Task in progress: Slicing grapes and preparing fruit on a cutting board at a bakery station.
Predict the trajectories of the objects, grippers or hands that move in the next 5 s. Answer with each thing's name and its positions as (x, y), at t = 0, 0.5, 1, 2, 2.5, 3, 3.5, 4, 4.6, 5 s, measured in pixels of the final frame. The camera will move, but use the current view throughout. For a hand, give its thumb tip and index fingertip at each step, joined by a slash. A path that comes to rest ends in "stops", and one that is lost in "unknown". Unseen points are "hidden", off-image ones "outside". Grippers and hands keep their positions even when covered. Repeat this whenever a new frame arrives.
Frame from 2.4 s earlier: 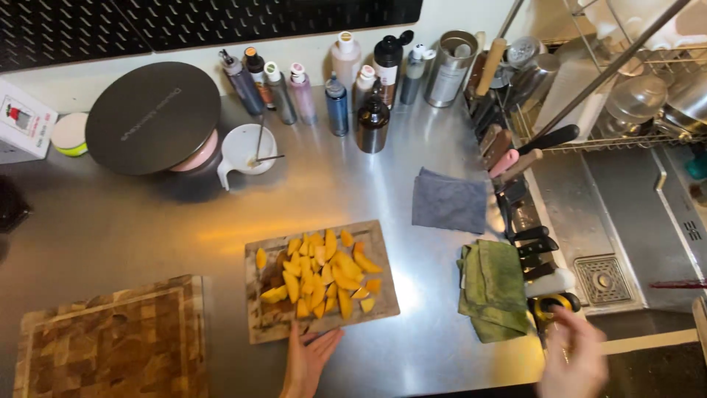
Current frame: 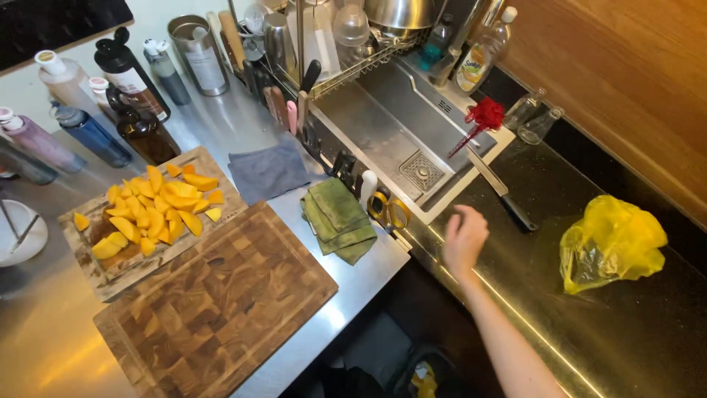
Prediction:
black-handled chef's knife: (499, 188) (526, 226) (300, 278) (271, 267) stops
stainless steel fridge door: hidden hidden hidden (409, 371) (459, 360) (459, 360) (459, 360) (406, 340) outside hidden
clear plastic bag of green grapes: hidden hidden hidden hidden outside outside (311, 379) outside hidden hidden
right hand: (451, 219)/(454, 209) (534, 262)/(548, 254) (313, 316)/(327, 299) outside unknown

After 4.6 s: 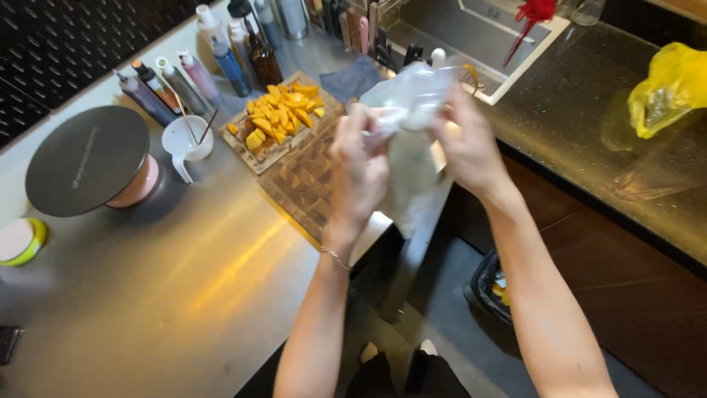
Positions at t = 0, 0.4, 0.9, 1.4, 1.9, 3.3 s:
clear plastic bag of green grapes: (407, 149) (223, 158) (111, 228) outside outside outside
left hand: (374, 144)/(375, 137) (271, 148)/(253, 155) (221, 240)/(208, 231) (199, 246)/(200, 245) (199, 248)/(192, 244) (199, 260)/(189, 253)
right hand: (427, 120)/(419, 101) (299, 118)/(309, 127) (234, 223)/(242, 229) (208, 256)/(195, 240) (207, 246)/(214, 241) (205, 256)/(214, 252)

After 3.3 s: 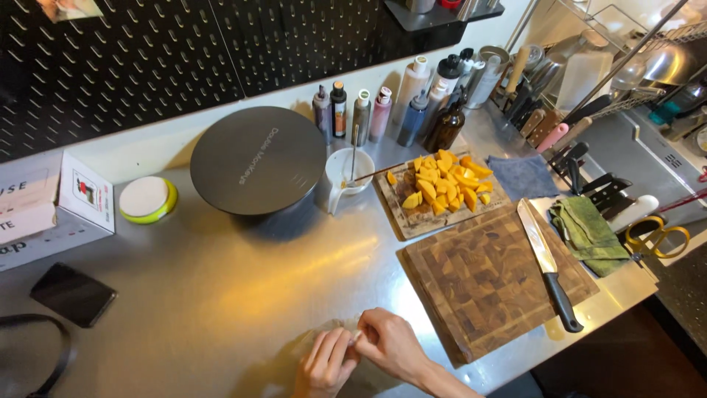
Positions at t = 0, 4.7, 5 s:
clear plastic bag of green grapes: (356, 359) (361, 302) (361, 302)
steel tumbler with iced drink: (486, 75) (515, 171) (519, 218)
right hand: (360, 342)/(367, 339) (511, 192)/(525, 140) (536, 257)/(523, 168)

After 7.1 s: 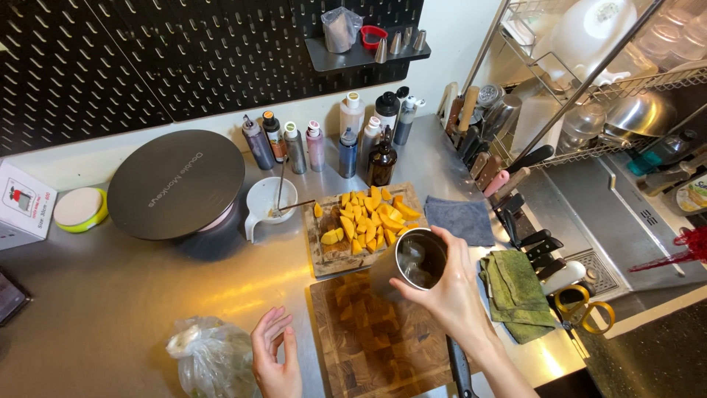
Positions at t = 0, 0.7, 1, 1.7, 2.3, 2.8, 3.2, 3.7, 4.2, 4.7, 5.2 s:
steel tumbler with iced drink: (413, 263) (423, 264) (420, 265) (412, 269) (406, 292) (402, 295) (412, 286) (414, 284) (420, 282) (404, 272) (312, 287)
left hand: (291, 332)/(276, 314) (291, 335)/(275, 318) (291, 336)/(275, 318) (291, 340)/(276, 323) (315, 344)/(300, 327) (334, 339)/(322, 320) (319, 349)/(305, 331) (316, 349)/(304, 331) (314, 352)/(302, 334) (327, 360)/(311, 346) (251, 376)/(234, 360)
right hand: (395, 287)/(432, 229) (405, 287)/(443, 225) (402, 288)/(438, 222) (396, 291)/(427, 224) (393, 317)/(420, 250) (388, 319)/(417, 251) (396, 309)/(424, 244) (398, 307)/(430, 236) (404, 305)/(435, 236) (399, 297)/(412, 222) (313, 314)/(316, 237)

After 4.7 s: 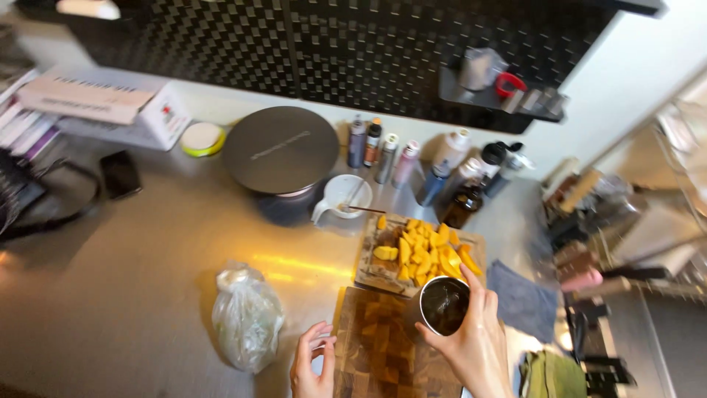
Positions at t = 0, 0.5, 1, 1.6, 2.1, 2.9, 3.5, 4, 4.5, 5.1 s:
clear plastic bag of green grapes: (246, 317) (246, 317) (246, 317) hidden hidden (254, 297) (249, 303) (235, 317) (286, 322) (286, 320)
steel tumbler with iced drink: (440, 307) (348, 273) (211, 206) (190, 85) (241, 107) (219, 115) stops
left hand: (330, 346)/(323, 326) (265, 320)/(260, 299) (211, 197)/(203, 177) (241, 165)/(229, 155) (235, 163)/(219, 142) (255, 303)/(268, 278) (198, 242)/(215, 243) (144, 258)/(148, 221) (258, 350)/(258, 335) (244, 332)/(258, 283)
right hand: (423, 328)/(470, 266) (340, 298)/(376, 234) (211, 242)/(252, 178) (190, 104)/(218, 63) (237, 113)/(259, 93) (262, 327)/(274, 301) (287, 308)/(291, 274) (354, 309)/(363, 294) (301, 333)/(313, 328) (306, 360)/(339, 330)

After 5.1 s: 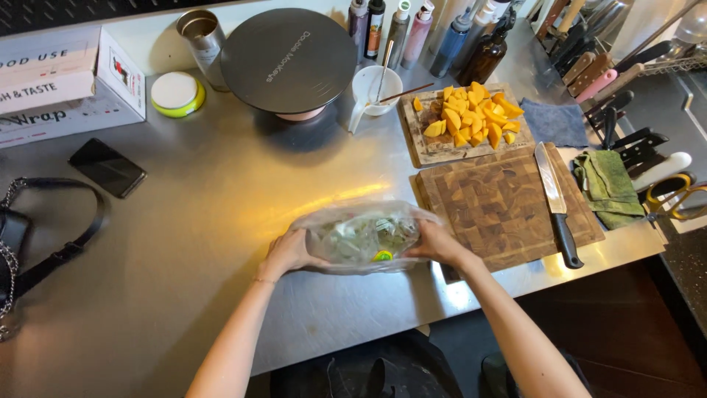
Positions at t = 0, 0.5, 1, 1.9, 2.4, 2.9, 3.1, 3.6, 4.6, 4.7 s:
clear plastic bag of green grapes: (362, 238) (371, 234) (381, 230) (333, 220) (348, 231) (345, 222) (342, 223) (342, 225) (350, 238) (351, 238)
yellow-handled scissors: (674, 200) (674, 200) (674, 200) (674, 200) (592, 261) (505, 325) (446, 357) (408, 331) (403, 316) (400, 318)
left hand: (329, 268)/(309, 225) (351, 237)/(347, 221) (384, 301)/(366, 274) (301, 232)/(311, 231) (325, 281)/(324, 259) (342, 282)/(338, 288) (342, 289)/(340, 291) (363, 302)/(355, 301) (363, 336)/(362, 338) (353, 333)/(354, 331)
right hand: (400, 258)/(409, 224) (368, 256)/(361, 221) (407, 245)/(421, 198) (616, 225)/(614, 207) (612, 219)/(608, 203) (498, 343)/(469, 323) (435, 340)/(405, 361) (408, 308)/(364, 325) (397, 280)/(371, 316) (391, 284)/(371, 322)

